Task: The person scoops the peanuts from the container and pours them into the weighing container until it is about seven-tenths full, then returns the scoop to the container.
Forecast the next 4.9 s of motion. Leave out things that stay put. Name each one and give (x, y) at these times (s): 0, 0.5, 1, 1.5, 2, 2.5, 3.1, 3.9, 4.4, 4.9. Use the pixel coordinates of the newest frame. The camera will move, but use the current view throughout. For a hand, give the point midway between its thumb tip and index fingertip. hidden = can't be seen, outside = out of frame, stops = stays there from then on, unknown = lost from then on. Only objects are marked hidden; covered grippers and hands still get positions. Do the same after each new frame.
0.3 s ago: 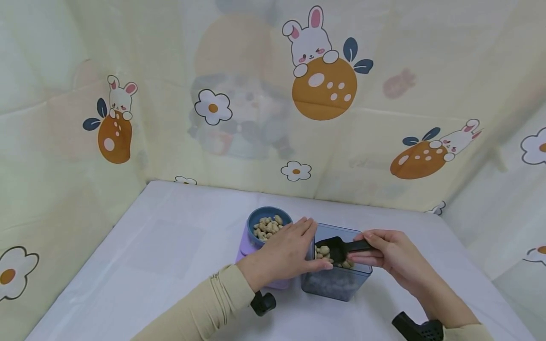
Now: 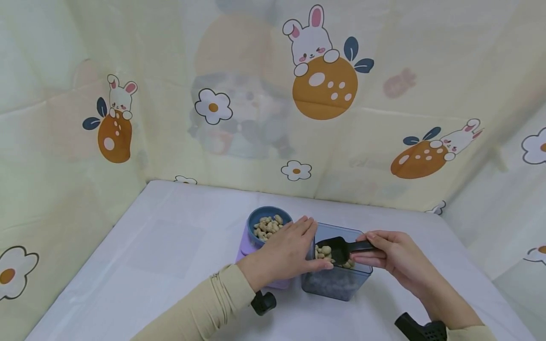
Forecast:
black plastic scoop: (345, 248) (346, 248) (351, 245) (357, 241) (350, 234) (327, 226) (309, 220) (308, 216) (323, 212) (359, 224)
scoopful of peanuts: (323, 252) (324, 250) (327, 244) (333, 239) (325, 232) (303, 227) (289, 223) hidden hidden hidden
right hand: (365, 235) (369, 234) (379, 236) (386, 234) (377, 226) (352, 216) (335, 210) (333, 207) (352, 205) (388, 218)

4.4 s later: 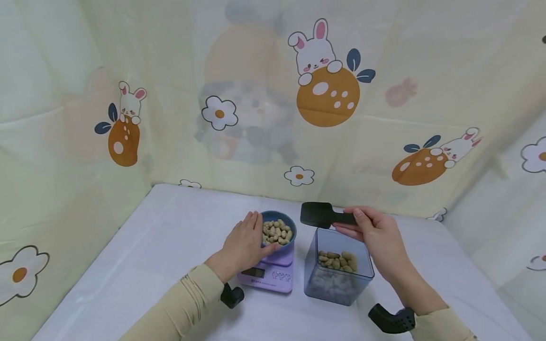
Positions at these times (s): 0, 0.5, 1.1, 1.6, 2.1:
black plastic scoop: (326, 216) (361, 229) (356, 250) stops
right hand: (354, 209) (390, 223) (382, 238) (381, 240) (379, 241)

